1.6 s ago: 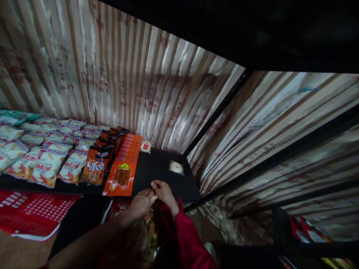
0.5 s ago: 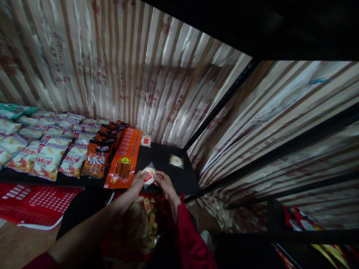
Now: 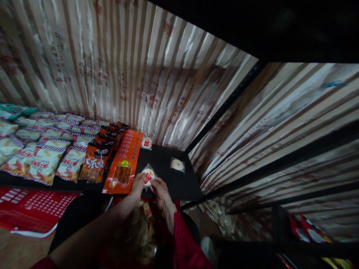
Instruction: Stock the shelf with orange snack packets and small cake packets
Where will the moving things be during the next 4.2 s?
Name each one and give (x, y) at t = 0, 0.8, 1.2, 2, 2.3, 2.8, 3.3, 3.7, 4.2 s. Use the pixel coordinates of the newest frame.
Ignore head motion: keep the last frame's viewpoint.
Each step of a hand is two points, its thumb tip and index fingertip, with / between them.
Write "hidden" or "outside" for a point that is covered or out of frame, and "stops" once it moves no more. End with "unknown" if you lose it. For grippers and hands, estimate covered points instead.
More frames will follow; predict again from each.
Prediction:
small round white cake packet with red label: (148, 176) (151, 170) (151, 167) (151, 160) (150, 157) (149, 153) (148, 148) (148, 146) (147, 145)
left hand: (145, 174)/(146, 176) (146, 172)/(147, 171) (149, 171)/(148, 168) (149, 168)/(147, 160) (149, 165)/(145, 157) (149, 162)/(147, 154) (150, 157)/(148, 150) (149, 153)/(148, 148) (149, 152)/(148, 147)
right hand: (150, 179)/(152, 179) (153, 172)/(155, 170) (153, 170)/(155, 168) (154, 162)/(155, 160) (153, 160)/(153, 158) (153, 155)/(153, 154) (152, 151)/(152, 149) (152, 149)/(151, 147) (152, 147)/(151, 146)

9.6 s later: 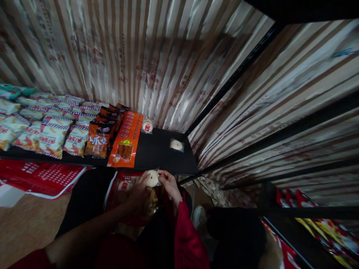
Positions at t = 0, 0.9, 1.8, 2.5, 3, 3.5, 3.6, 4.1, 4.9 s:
small round white cake packet with red label: (151, 178) (154, 164) (154, 156) (154, 147) (150, 140) (148, 137) (148, 136) (149, 132) (149, 130)
left hand: (150, 188)/(152, 175) (148, 166)/(151, 162) (152, 155)/(151, 158) (150, 151)/(149, 150) (146, 146)/(145, 140) (148, 147)/(150, 137) (149, 147)/(150, 138) (149, 143)/(150, 135) (148, 142)/(150, 135)
right hand: (159, 178)/(157, 173) (162, 159)/(160, 162) (163, 156)/(162, 157) (156, 150)/(156, 152) (153, 142)/(153, 142) (152, 138)/(152, 137) (152, 138)/(152, 137) (152, 134)/(151, 133) (153, 133)/(152, 132)

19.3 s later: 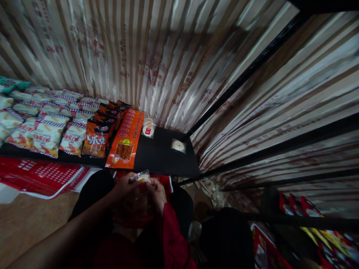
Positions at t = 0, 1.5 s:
small round white cake packet with red label: (142, 179) (151, 154)
left hand: (140, 181)/(138, 179) (142, 154)/(145, 150)
right hand: (147, 182)/(146, 182) (154, 155)/(154, 155)

